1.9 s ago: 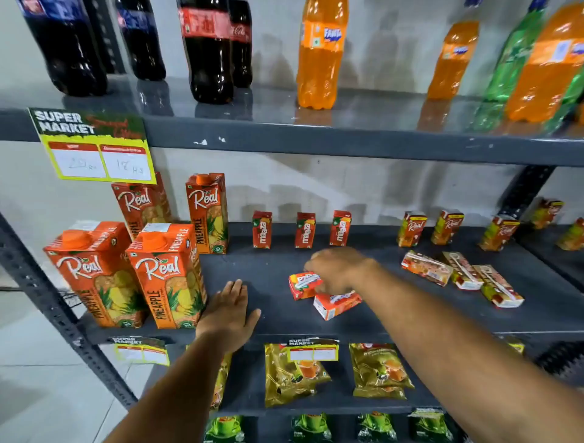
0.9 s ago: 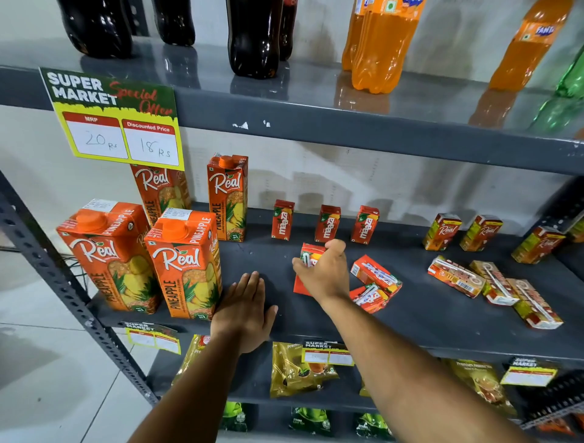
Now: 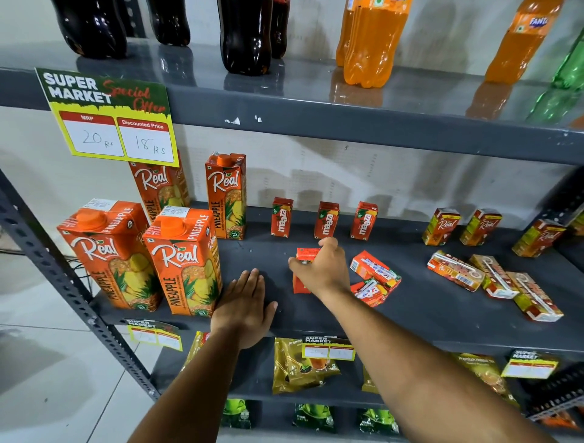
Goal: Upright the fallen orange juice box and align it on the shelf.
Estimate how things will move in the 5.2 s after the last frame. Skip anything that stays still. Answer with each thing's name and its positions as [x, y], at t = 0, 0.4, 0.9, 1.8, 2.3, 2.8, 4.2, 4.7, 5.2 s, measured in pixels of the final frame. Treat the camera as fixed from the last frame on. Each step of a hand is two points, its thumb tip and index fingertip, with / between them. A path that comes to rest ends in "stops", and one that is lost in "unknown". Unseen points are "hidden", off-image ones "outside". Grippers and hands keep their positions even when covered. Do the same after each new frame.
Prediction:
orange Maaza juice box: [369, 292] [369, 292] [369, 292] [351, 265] [340, 272] [343, 280] [334, 264] stops
orange Maaza juice box: [376, 269] [376, 269] [376, 269] [376, 269] [376, 269] hidden [372, 265] [405, 267] [397, 273]
right hand: [291, 259]/[318, 241] [302, 255]/[289, 247] [358, 290]/[335, 266] [336, 265]/[361, 256] [343, 275]/[334, 269] [355, 264]/[337, 263] [389, 277]/[386, 254] [392, 261]/[381, 248] [375, 249]/[393, 241]

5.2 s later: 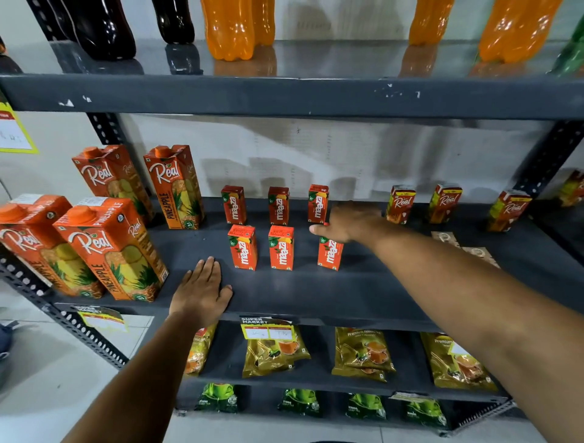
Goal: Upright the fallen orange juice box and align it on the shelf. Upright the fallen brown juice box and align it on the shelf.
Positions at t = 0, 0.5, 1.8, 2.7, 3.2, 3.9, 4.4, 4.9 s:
small brown Real juice box: [399, 248] [410, 248] stops
small brown Real juice box: [445, 238] [445, 238] [445, 238] [448, 260] [443, 235] [443, 216] [445, 248] [450, 247]
left hand: [226, 283]/[214, 259] [364, 314]/[357, 275] [384, 297]/[367, 268] stops
right hand: [309, 229]/[336, 222] [407, 257]/[415, 244] [405, 239]/[406, 224] [426, 249]/[445, 240] [432, 240]/[449, 218] [440, 230]/[446, 216] [441, 247]/[446, 227] [434, 229]/[454, 222]

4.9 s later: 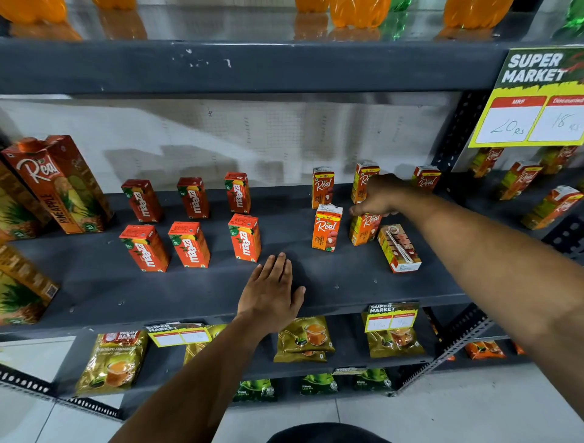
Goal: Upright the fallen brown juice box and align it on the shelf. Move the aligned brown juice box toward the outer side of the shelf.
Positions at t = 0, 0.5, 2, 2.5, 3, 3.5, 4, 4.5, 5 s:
small brown Real juice box: [326, 228] [326, 228] [326, 228] [326, 228] [341, 221] [347, 229] [395, 258] [394, 261] [392, 265]
small brown Real juice box: [365, 227] [364, 223] [364, 223] [364, 223] [367, 220] [372, 229] [421, 257] [418, 260] [416, 265]
small brown Real juice box: [399, 248] [399, 248] [408, 226] [405, 224] [392, 217] [400, 227] [462, 255] [469, 258] [473, 257]
left hand: [302, 286]/[287, 256] [302, 286]/[287, 256] [301, 285]/[287, 256] [315, 270]/[294, 230] [354, 244]/[342, 214] [366, 253]/[361, 229] [423, 279]/[411, 259] [433, 279]/[415, 251] [432, 272]/[413, 252]
right hand: [349, 210]/[368, 201] [379, 209]/[391, 207] [394, 209]/[421, 214] [414, 242]/[411, 207] [384, 239]/[381, 217] [383, 258]/[382, 226] [432, 285]/[433, 261] [434, 291]/[429, 264] [434, 289]/[430, 265]

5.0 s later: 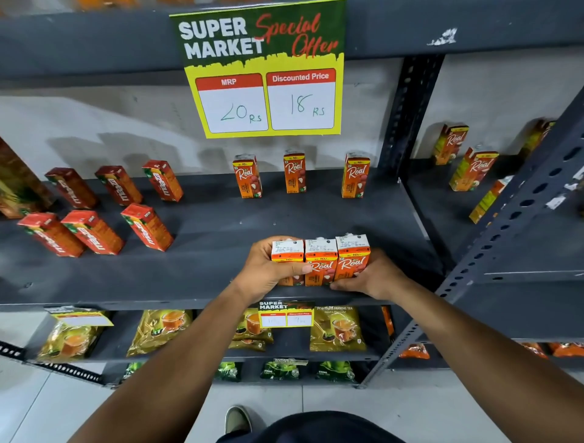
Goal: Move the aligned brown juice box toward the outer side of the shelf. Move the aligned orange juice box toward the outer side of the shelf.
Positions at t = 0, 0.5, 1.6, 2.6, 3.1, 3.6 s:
orange Maaza juice box: [52, 235] [52, 235] [52, 235] [71, 231] [71, 239] [43, 271]
orange Maaza juice box: [93, 232] [93, 232] [93, 232] [103, 232] [104, 240] [80, 271]
orange Maaza juice box: [148, 227] [148, 227] [148, 227] [143, 233] [142, 238] [124, 268]
small brown Real juice box: [287, 260] [290, 261] [301, 268] stops
small brown Real juice box: [320, 261] [321, 261] [347, 264] stops
small brown Real juice box: [351, 258] [351, 260] [308, 253] hidden hidden hidden
left hand: [308, 271]/[303, 249] [311, 271]/[303, 248] [65, 252]/[23, 230] [86, 249]/[90, 223] [85, 264]/[84, 234] [61, 301]/[63, 257]
right hand: [329, 289]/[333, 263] [329, 289]/[331, 260] [153, 274]/[154, 237] [105, 257]/[113, 231] [102, 265]/[117, 234] [82, 297]/[91, 265]

